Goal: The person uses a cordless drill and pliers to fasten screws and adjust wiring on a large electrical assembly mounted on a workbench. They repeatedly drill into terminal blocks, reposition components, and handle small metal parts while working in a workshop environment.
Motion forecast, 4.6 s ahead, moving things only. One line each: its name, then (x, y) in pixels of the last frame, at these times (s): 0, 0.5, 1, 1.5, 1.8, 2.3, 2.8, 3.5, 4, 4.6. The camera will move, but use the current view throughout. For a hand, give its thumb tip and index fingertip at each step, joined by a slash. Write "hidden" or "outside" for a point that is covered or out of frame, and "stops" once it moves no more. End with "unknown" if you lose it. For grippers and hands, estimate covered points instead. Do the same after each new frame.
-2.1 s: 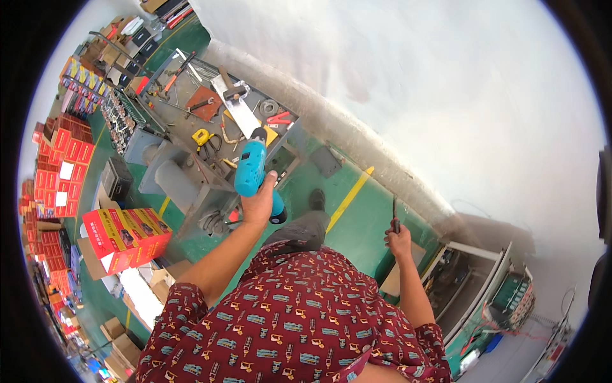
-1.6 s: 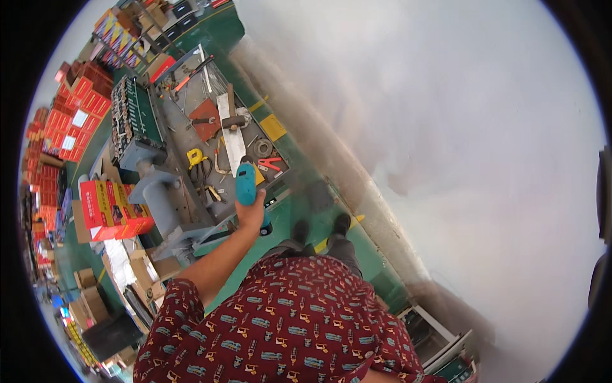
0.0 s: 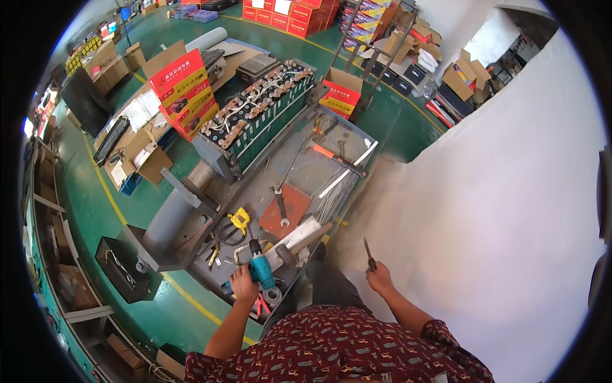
red and black long-nose pliers: (370, 259) (330, 201) (323, 198) (332, 196) stops
left hand: (256, 283)/(248, 264) (250, 296)/(238, 280) (257, 284)/(245, 273) (254, 217)/(242, 213) (229, 165)/(213, 161) (227, 163)/(221, 163) (227, 160)/(222, 160) (217, 175)/(211, 173) (274, 252)/(276, 248) (293, 234)/(291, 235)
right hand: (370, 271)/(371, 271) (339, 211)/(335, 202) (335, 211)/(330, 199) (326, 185)/(325, 179) (268, 133)/(262, 125) (249, 137)/(243, 133) (248, 134)/(246, 131) (250, 132)/(247, 128) (312, 170)/(310, 167) (330, 113)/(329, 111)

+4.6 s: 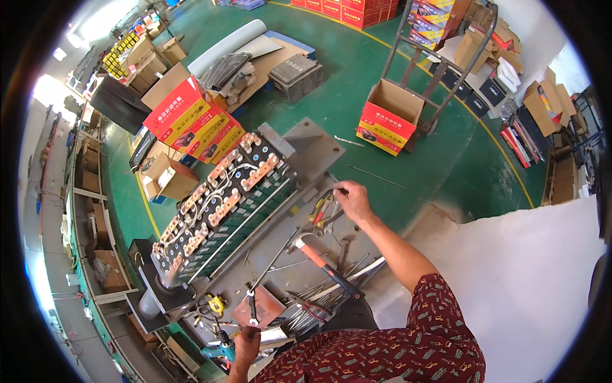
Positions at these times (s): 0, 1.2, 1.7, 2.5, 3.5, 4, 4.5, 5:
handful of small screws and washers: hidden hidden hidden (301, 120) (265, 309) (243, 336) (243, 332) (243, 330)
left hand: (257, 333)/(257, 332) (275, 334)/(274, 332) (280, 332)/(279, 330) (287, 334)/(286, 332) (264, 317)/(256, 306) (233, 343)/(230, 339) (238, 338)/(234, 334) (241, 337)/(235, 332)
right hand: (334, 192)/(334, 187) (295, 150)/(295, 142) (302, 144)/(300, 140) (303, 128)/(300, 127) (270, 263)/(235, 295) (243, 296)/(213, 323) (235, 291)/(212, 321) (233, 290)/(211, 318)

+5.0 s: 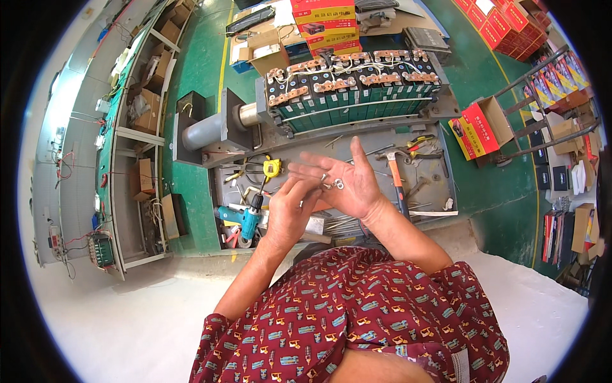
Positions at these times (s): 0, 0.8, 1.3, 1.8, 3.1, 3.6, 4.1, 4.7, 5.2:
handful of small screws and washers: (332, 183) (327, 173) (324, 170) (328, 174) hidden hidden hidden hidden (330, 125)
left hand: (316, 192)/(317, 183) (310, 183)/(312, 173) (307, 179)/(309, 171) (320, 180)/(321, 171) (265, 127)/(265, 123) (268, 111)/(268, 109) (269, 106)/(269, 103) (273, 105)/(271, 102) (276, 120)/(276, 112)
right hand: (360, 137)/(302, 156) (355, 129)/(301, 148) (351, 126)/(296, 145) (346, 130)/(292, 150) (301, 121)/(304, 119) (301, 101)/(306, 99) (301, 103)/(308, 101) (302, 103)/(306, 98) (344, 85)/(303, 99)

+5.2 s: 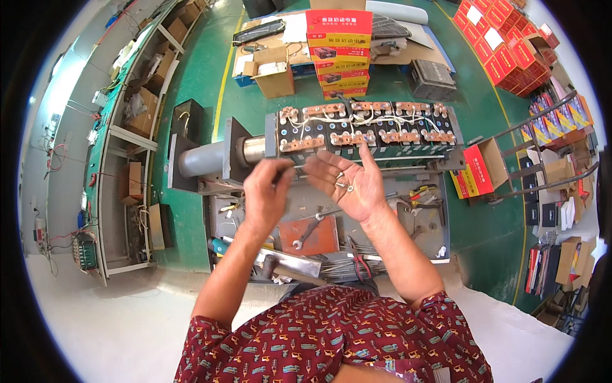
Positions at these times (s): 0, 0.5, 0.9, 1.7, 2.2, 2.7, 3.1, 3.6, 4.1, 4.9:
handful of small screws and washers: (343, 184) (338, 210) (341, 214) (340, 217) hidden hidden hidden hidden hidden hidden
left hand: (287, 172)/(288, 163) (323, 202)/(324, 195) (328, 216)/(330, 210) (326, 223)/(334, 209) (331, 223)/(338, 213) (331, 232)/(335, 219) (330, 224)/(328, 218) (312, 197)/(315, 190) (312, 143)/(312, 137) (312, 144)/(312, 141)
right hand: (363, 141)/(318, 153) (364, 163)/(311, 176) (363, 167)/(310, 179) (362, 169)/(307, 181) (362, 169)/(306, 183) (351, 175)/(304, 192) (340, 180)/(305, 193) (323, 190)/(318, 191) (318, 165)/(324, 147) (316, 166)/(318, 143)

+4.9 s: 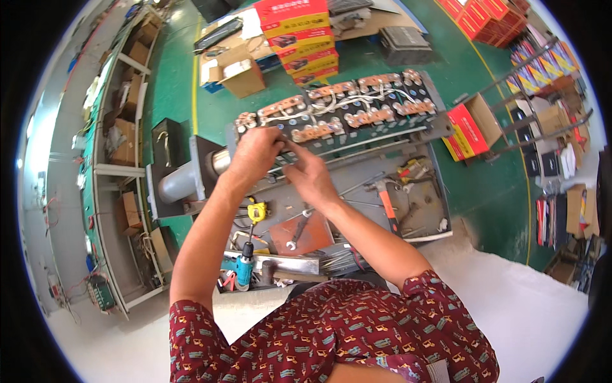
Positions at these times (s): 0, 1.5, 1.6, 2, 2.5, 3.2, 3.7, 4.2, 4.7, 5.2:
red and black long-nose pliers: (357, 259) (357, 259) (357, 259) (358, 253) (359, 247) (330, 241) (324, 248) (308, 249) (282, 253) (273, 219)
left hand: (278, 145)/(278, 142) (209, 195)/(206, 193) (209, 193)/(206, 191) (225, 225)/(225, 228) (268, 276)/(267, 277) (292, 205)/(294, 204) (285, 212)/(289, 213) (273, 220)/(277, 219) (251, 249)/(249, 241) (238, 265)/(244, 246)
right hand: (286, 169)/(284, 143) (262, 180)/(257, 169) (261, 180)/(256, 168) (271, 231)/(270, 227) (362, 252)/(370, 243) (344, 260)/(331, 247) (338, 262)/(324, 253) (325, 264)/(317, 260) (299, 263)/(286, 254) (287, 230)/(281, 226)

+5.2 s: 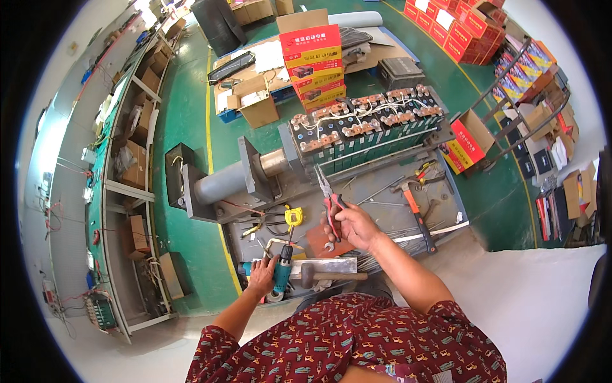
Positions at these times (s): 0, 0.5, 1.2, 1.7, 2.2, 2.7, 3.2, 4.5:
teal cordless drill: (280, 274) (267, 270) (310, 103) (312, 88) stops
red and black long-nose pliers: (332, 200) (335, 194) (351, 178) (352, 171) stops
left hand: (270, 277)/(277, 256) (262, 280)/(261, 253) (310, 125)/(293, 124) (310, 108)/(290, 109) (312, 104)/(292, 102) (315, 105)/(295, 103) (318, 106)/(295, 104) (312, 109)/(295, 106)
right hand: (339, 216)/(332, 213) (333, 209)/(323, 202) (331, 191)/(326, 184) (324, 183)/(321, 179) (317, 177)/(311, 176) stops

